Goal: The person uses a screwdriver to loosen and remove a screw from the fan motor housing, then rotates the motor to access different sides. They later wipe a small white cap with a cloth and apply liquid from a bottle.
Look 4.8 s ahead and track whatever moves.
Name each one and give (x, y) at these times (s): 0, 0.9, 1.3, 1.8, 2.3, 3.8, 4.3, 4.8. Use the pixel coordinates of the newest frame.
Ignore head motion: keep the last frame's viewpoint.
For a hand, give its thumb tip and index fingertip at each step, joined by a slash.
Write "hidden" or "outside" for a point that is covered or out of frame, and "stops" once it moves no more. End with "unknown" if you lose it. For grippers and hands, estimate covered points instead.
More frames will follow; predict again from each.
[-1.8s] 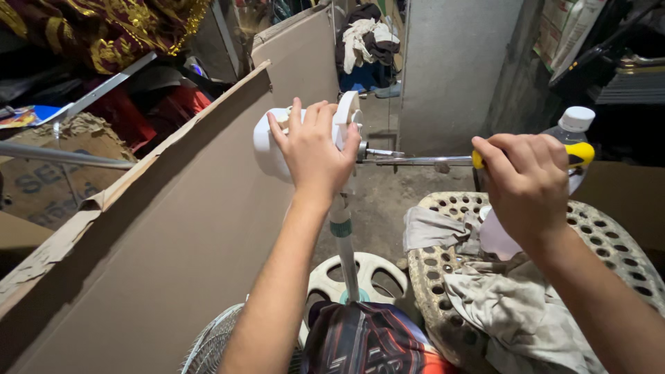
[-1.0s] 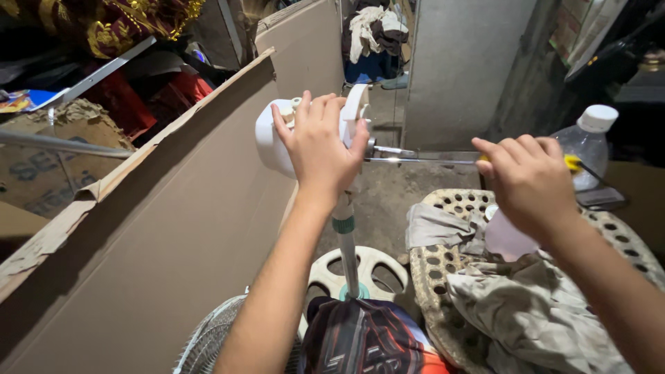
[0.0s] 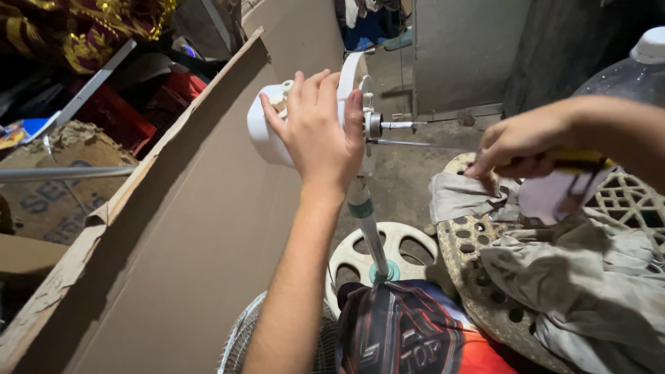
yellow and black screwdriver: (495, 158) (507, 125) (478, 141) (498, 151) (522, 141) (462, 158) (439, 158) (476, 171)
left hand: (356, 94)/(340, 75) (358, 93)/(339, 75) (358, 93)/(339, 75) (359, 94)/(338, 73) (360, 93)/(339, 75) (357, 93)/(339, 74) (350, 96)/(328, 79) (348, 94)/(328, 82)
right hand: (472, 177)/(491, 194) (502, 133)/(506, 121) (471, 147)/(500, 160) (483, 168)/(485, 158) (508, 150)/(500, 135) (454, 172)/(481, 176) (437, 168)/(440, 163) (443, 158)/(438, 175)

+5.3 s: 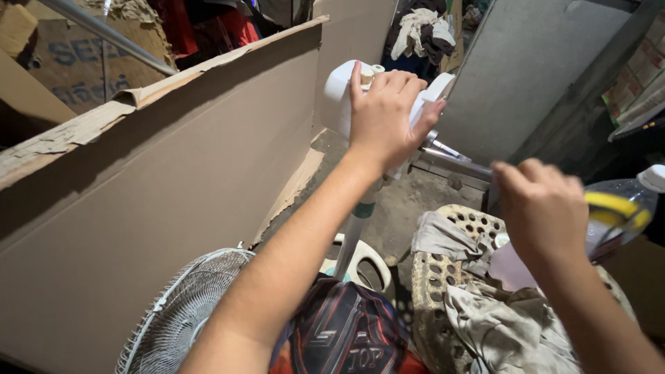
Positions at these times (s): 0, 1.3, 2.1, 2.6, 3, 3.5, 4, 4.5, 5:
yellow and black screwdriver: (519, 182) (473, 186) (484, 228) (467, 302) (469, 303) (494, 325) (533, 327) stops
white stand fan motor housing: (382, 109) (379, 109) (378, 112) (387, 113) (385, 115) (395, 119) (402, 122) (391, 124) (378, 113)
left hand: (440, 104)/(421, 87) (435, 102)/(416, 85) (415, 145)/(411, 87) (392, 147)/(401, 102) (354, 141)/(387, 95) (354, 172)/(353, 122) (370, 165)/(357, 122) (371, 185)/(364, 143) (403, 202)/(395, 153)
right hand: (494, 176)/(494, 164) (473, 188)/(459, 187) (483, 236)/(481, 228) (462, 298)/(469, 282) (466, 305)/(474, 294) (475, 306)/(483, 291) (418, 176)/(435, 140) (430, 153)/(439, 120) (399, 139)/(425, 97)

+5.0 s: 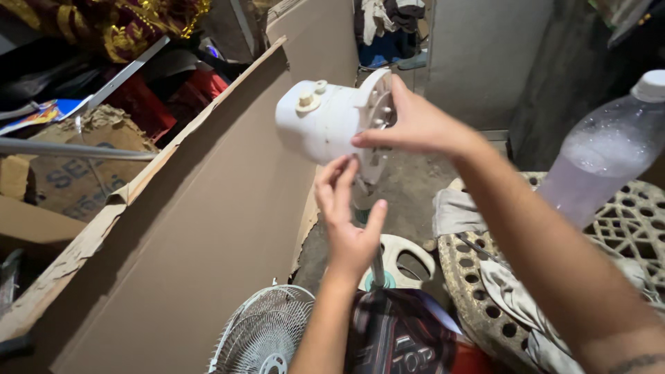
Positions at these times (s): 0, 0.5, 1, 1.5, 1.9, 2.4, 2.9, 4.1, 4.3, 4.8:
yellow and black screwdriver: (499, 264) (499, 264) (499, 264) (499, 264) (499, 264) (529, 269) (536, 281) (472, 190) (474, 192) (478, 192)
white stand fan motor housing: (335, 125) (352, 125) (349, 127) (350, 127) (348, 126) (352, 127) (342, 131) stops
left hand: (383, 204)/(357, 161) (380, 157)/(347, 79) (378, 162)/(344, 95) (379, 161)/(345, 96) (375, 162)/(344, 92) (380, 131)/(349, 84) (400, 104)/(383, 62) (378, 108)/(368, 85) stops
right hand: (361, 144)/(376, 91) (403, 124)/(371, 76) (393, 106)/(374, 81) (391, 108)/(373, 82) (407, 122)/(409, 62) (519, 274)/(523, 256) (529, 285)/(535, 281) (480, 191)/(458, 158) (479, 191)/(457, 159) (482, 184)/(462, 160)

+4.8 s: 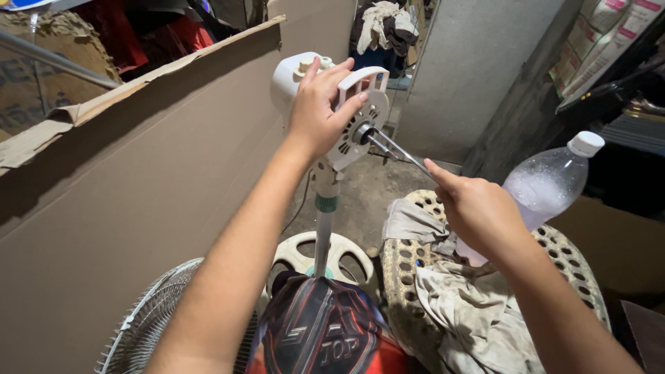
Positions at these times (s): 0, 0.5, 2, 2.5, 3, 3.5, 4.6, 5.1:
yellow and black screwdriver: (436, 180) (435, 178) (430, 199) (431, 198) (432, 196) (465, 192) (443, 163) (436, 157)
left hand: (363, 97)/(360, 75) (364, 96)/(359, 75) (364, 96)/(359, 77) (364, 95)/(359, 75) (363, 96)/(358, 76) (366, 99)/(362, 83) (414, 152)/(418, 148) (421, 147)/(419, 147)
right hand: (438, 189)/(426, 164) (439, 191)/(425, 161) (421, 201)/(410, 174) (423, 204)/(410, 172) (427, 203)/(412, 166) (435, 184)/(417, 174) (435, 178)/(453, 178) (528, 252)/(560, 198)

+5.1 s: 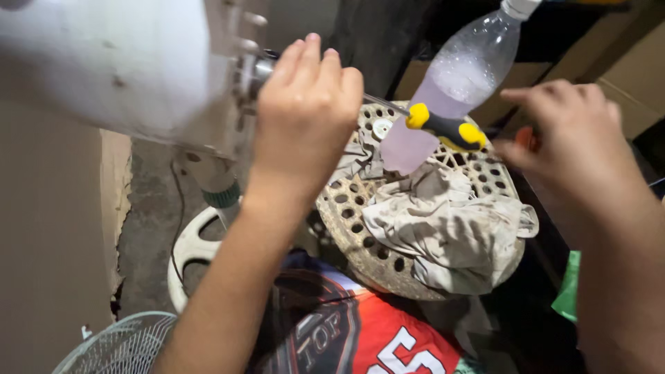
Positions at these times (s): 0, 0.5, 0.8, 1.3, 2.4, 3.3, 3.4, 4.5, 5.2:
yellow and black screwdriver: (395, 108) (404, 110) (405, 106) (419, 113) (411, 110) (394, 114) (403, 123) (424, 103) (471, 117)
white stand fan motor housing: (130, 62) (163, 67) (166, 69) (159, 62) (159, 62) (159, 62) (159, 62) (172, 72) (155, 76)
left hand: (338, 87)/(335, 88) (341, 92)/(336, 90) (344, 93)/(338, 77) (359, 85)/(357, 56) (368, 77)/(379, 47) (326, 120)/(367, 49) (320, 118)/(350, 31) (254, 171)/outside (237, 169)/(221, 7)
right hand: (485, 159)/(499, 87) (436, 135)/(445, 103) (437, 131)/(446, 96) (445, 144)/(448, 103) (444, 142)/(454, 111) (437, 129)/(415, 130) (443, 138)/(418, 138) (456, 125)/(449, 92) (499, 137)/(482, 101)

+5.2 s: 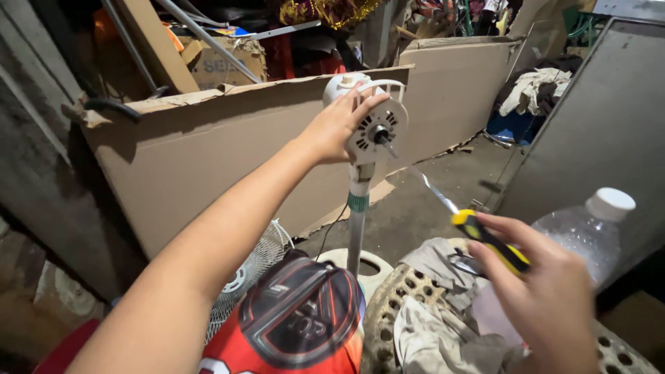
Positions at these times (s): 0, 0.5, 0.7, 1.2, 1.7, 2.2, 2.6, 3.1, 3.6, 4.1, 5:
yellow and black screwdriver: (457, 213) (433, 213) (433, 205) (415, 202) (412, 198) (416, 214) (433, 225) (419, 287) (425, 297) (423, 277) (425, 287)
white stand fan motor housing: (364, 116) (368, 117) (368, 117) (366, 116) (366, 114) (366, 116) (370, 117) (364, 113) (346, 107) stops
left hand: (351, 166)/(386, 96) (354, 162)/(390, 93) (356, 161)/(391, 92) (354, 161)/(388, 91) (351, 155)/(388, 92) (348, 149)/(390, 95) (357, 159)/(392, 95) (351, 164)/(359, 102) (352, 230)/(320, 186) (390, 282)/(402, 256) (383, 272)/(390, 243)
right hand: (471, 246)/(481, 216) (446, 237)/(451, 210) (445, 229)/(451, 203) (421, 228)/(422, 206) (422, 223)/(422, 200) (421, 232)/(413, 227) (433, 250)/(439, 241) (426, 301)/(427, 293) (425, 312)/(438, 305) (410, 295)/(420, 273) (389, 250)/(413, 227)

